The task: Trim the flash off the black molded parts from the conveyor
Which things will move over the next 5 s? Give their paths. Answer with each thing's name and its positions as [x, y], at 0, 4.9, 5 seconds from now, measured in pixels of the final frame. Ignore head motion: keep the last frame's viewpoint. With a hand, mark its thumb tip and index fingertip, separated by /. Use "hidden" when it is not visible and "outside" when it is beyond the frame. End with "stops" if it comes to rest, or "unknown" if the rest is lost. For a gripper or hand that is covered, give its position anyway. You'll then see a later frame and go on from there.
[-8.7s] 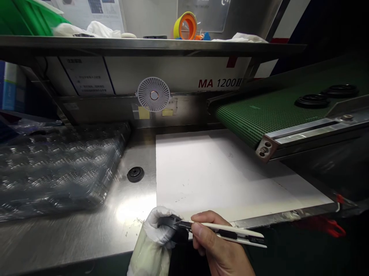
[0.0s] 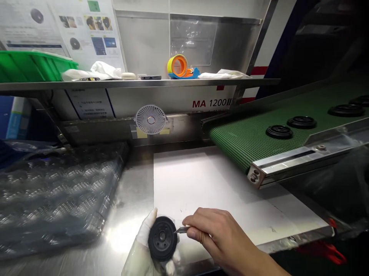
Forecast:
black round molded part: [279, 132] [266, 140] [239, 146]
left hand: [160, 208]/[172, 226] [288, 145]/[280, 134] [263, 149]/[251, 139]

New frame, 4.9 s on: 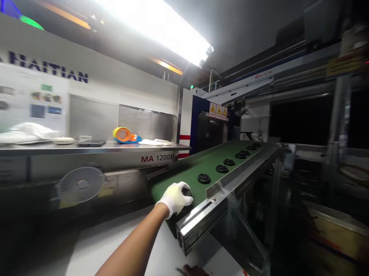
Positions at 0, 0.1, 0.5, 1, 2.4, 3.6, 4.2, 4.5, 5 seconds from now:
black round molded part: [186, 192] [167, 205] outside outside outside outside outside hidden outside
left hand: [191, 198]/[188, 189] [171, 207]/[169, 197] outside outside outside outside outside unknown

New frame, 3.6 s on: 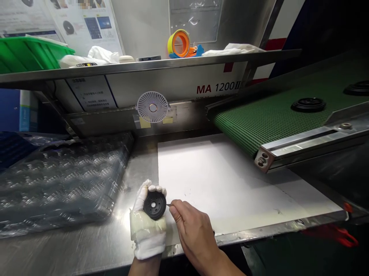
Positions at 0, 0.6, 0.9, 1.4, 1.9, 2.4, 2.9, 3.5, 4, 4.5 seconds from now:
white and black utility knife: [172, 205] [182, 234] outside [180, 227] [176, 235] [175, 236] [176, 235] [178, 236] [175, 241] [175, 241]
black round molded part: [155, 205] [167, 225] outside [164, 225] [164, 219] [163, 224] [163, 231] stops
left hand: [148, 189]/[147, 184] [161, 205]/[164, 189] [167, 243]/[167, 227] [157, 203]/[156, 196] [157, 202]/[156, 197] [156, 207]/[155, 201] [157, 208]/[160, 200] [158, 212]/[161, 200] [160, 213]/[163, 199] [155, 211]/[154, 204]
right hand: [172, 209]/[171, 217] [185, 237]/[183, 244] outside [185, 233]/[184, 239] [180, 232]/[179, 241] [178, 237]/[177, 245] [181, 237]/[180, 246] [182, 242]/[181, 251] [180, 244]/[179, 254] [178, 244]/[177, 253]

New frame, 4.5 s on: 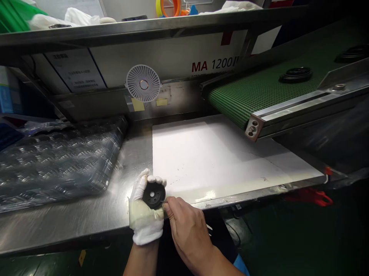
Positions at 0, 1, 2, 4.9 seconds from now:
white and black utility knife: [165, 202] [163, 206] [164, 200] [208, 172]
black round molded part: [295, 75] [295, 75] [295, 75] [184, 136]
left hand: [146, 178]/[146, 173] [144, 179]/[143, 173] [141, 178]/[141, 173] [195, 117]/[197, 116]
right hand: [168, 204]/[168, 213] [167, 206]/[166, 215] [169, 202]/[167, 211] [209, 173]/[213, 178]

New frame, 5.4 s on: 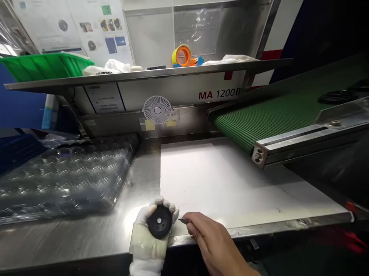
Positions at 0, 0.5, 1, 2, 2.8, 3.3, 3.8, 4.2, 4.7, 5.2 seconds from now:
white and black utility knife: [184, 221] [179, 223] [179, 222] [174, 232] [172, 231] [172, 233] [173, 233] [178, 229] [173, 236] [172, 236]
black round molded part: [160, 221] [168, 218] [166, 220] stops
left hand: [158, 204]/[160, 199] [165, 199]/[164, 197] [163, 202]/[165, 194] [158, 202]/[159, 193] [158, 200]/[156, 193] [159, 201]/[159, 197] [159, 203]/[159, 198] [161, 204]/[163, 197] [160, 200]/[161, 197] [160, 202]/[160, 196]
right hand: [190, 223]/[183, 227] [183, 226]/[183, 234] [183, 224]/[183, 234] [176, 232]/[176, 241] [175, 234]/[175, 243] [175, 235]/[175, 245] [175, 237]/[175, 245] [182, 231]/[182, 242] [179, 236]/[178, 246] [176, 237]/[176, 246]

